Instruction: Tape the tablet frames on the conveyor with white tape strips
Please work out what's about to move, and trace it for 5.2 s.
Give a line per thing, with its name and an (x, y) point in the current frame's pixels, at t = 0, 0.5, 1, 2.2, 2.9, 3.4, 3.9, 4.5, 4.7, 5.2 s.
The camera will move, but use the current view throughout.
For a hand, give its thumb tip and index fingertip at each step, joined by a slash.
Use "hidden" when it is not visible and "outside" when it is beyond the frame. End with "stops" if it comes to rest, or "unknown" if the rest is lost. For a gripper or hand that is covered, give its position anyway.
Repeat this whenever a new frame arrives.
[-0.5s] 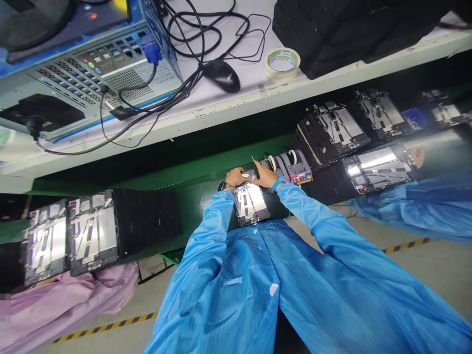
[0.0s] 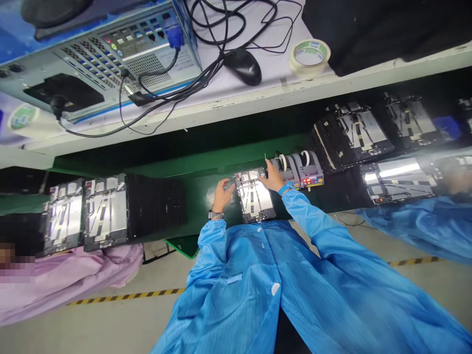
thin tweezers: (266, 161) (240, 173) (232, 170) (243, 181) (244, 185) (244, 185) (246, 187) (244, 182) (245, 181) (260, 182)
left hand: (233, 185)/(231, 180) (237, 187)/(233, 183) (239, 183)/(237, 180) (239, 183)/(234, 177) (239, 182)/(234, 175) (240, 183)/(239, 178) stops
right hand: (261, 177)/(267, 158) (245, 186)/(239, 172) (243, 180)/(232, 169) (244, 187)/(241, 181) (245, 189)/(241, 183) (246, 185)/(240, 183) (247, 186)/(241, 189) (250, 187)/(241, 182) (251, 189)/(240, 180) (265, 185)/(259, 180)

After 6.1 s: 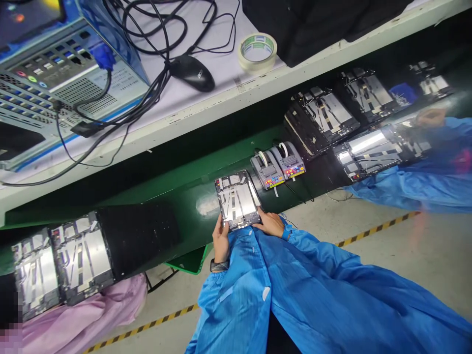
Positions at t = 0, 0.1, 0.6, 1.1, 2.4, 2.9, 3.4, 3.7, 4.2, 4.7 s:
black and silver tablet frame: (237, 201) (230, 205) (204, 213) stops
thin tweezers: (265, 188) (267, 188) (277, 189) (278, 191) hidden hidden hidden (240, 185) hidden hidden
left hand: (226, 223)/(221, 213) (217, 228)/(212, 218) (202, 230)/(198, 222) (205, 214)/(203, 210) (224, 194)/(225, 194) (226, 192)/(225, 193) (228, 193)/(226, 191) (227, 192)/(224, 192) (251, 207)/(246, 194) (250, 206)/(246, 194)
right hand: (254, 226)/(254, 209) (253, 229)/(250, 214) (274, 188)/(276, 188) (277, 191)/(278, 192) (234, 193)/(234, 192) (234, 192)/(235, 192) (238, 190)/(239, 189) (242, 187)/(243, 189) stops

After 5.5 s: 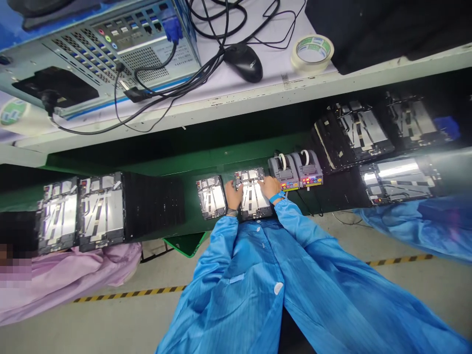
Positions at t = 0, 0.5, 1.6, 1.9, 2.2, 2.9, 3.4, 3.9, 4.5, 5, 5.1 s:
thin tweezers: hidden (310, 192) (319, 192) (316, 185) (291, 183) (273, 161) (262, 154) (262, 150) (253, 162) stops
white tape strip: hidden hidden (310, 190) (303, 190) (290, 177) (271, 164) hidden hidden hidden hidden hidden
left hand: (243, 186)/(236, 182) (240, 186)/(237, 185) (242, 185)/(238, 186) (253, 185)/(254, 185) (281, 190)/(279, 192) (267, 178)/(258, 167) (260, 176)/(255, 168) stops
right hand: (259, 182)/(263, 186) (311, 188)/(311, 193) (311, 190)/(319, 194) (306, 193)/(316, 188) (281, 192)/(290, 181) (272, 175)/(273, 161) (263, 173)/(261, 153) (263, 171)/(262, 151) (262, 176)/(253, 163) (257, 179)/(252, 162) (257, 179)/(252, 161)

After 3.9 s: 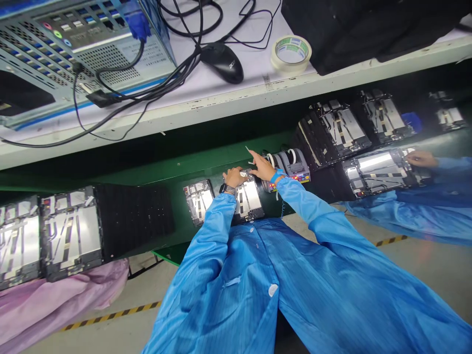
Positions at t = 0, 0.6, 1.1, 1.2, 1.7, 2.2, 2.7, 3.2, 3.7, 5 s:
thin tweezers: (249, 150) (242, 163) (239, 161) (239, 160) (243, 153) (245, 163) (219, 174) (222, 174) (225, 172) (233, 185)
left hand: (249, 177)/(244, 170) (249, 177)/(244, 170) (250, 177)/(243, 170) (250, 177)/(243, 170) (252, 178)/(243, 171) (239, 176)/(236, 164) (227, 186)/(223, 182) (227, 183)/(226, 182) (229, 182)/(225, 182) (227, 184)/(221, 178)
right hand: (252, 171)/(249, 151) (251, 177)/(241, 164) (246, 179)/(240, 163) (246, 180)/(240, 162) (252, 178)/(244, 154) (248, 178)/(246, 164) (230, 180)/(218, 176) (231, 180)/(220, 173) (233, 181)/(224, 173) (233, 189)/(229, 184)

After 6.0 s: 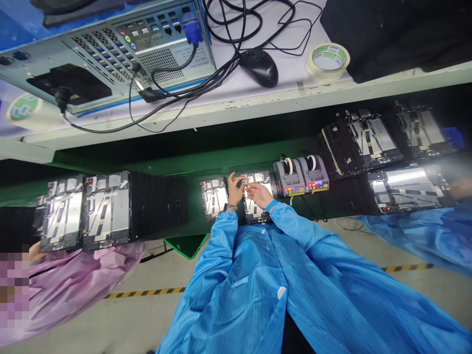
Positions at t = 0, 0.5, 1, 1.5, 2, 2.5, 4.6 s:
black and silver tablet frame: (259, 198) (259, 198) (259, 198) (259, 198) (259, 198) (259, 198) (211, 198)
left hand: (245, 182)/(245, 180) (245, 182)/(246, 180) (245, 182)/(246, 180) (244, 182)/(246, 180) (244, 183)/(246, 180) (245, 182)/(246, 180) (202, 202)/(199, 197)
right hand: (251, 184)/(247, 184) (254, 188)/(249, 184) (253, 189)/(247, 184) (253, 190)/(247, 183) (254, 190)/(248, 182) (253, 190)/(246, 181) (237, 216)/(235, 216)

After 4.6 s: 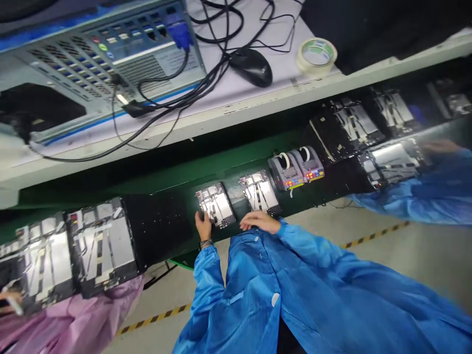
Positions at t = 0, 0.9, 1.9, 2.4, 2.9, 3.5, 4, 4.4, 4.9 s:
left hand: (206, 212)/(201, 207) (245, 197)/(245, 197) (246, 191)/(244, 191) (250, 191)/(245, 193) (255, 202)/(254, 194) (269, 207)/(266, 194) (268, 207)/(266, 194) (265, 206)/(260, 192) (259, 204)/(254, 193)
right hand: (247, 219)/(244, 220) (275, 197)/(276, 198) (254, 190)/(256, 189) (249, 189)/(251, 184) (260, 189)/(262, 187) (261, 187)/(263, 187) (261, 187)/(262, 187) (261, 188)/(268, 183) (307, 186)/(307, 192)

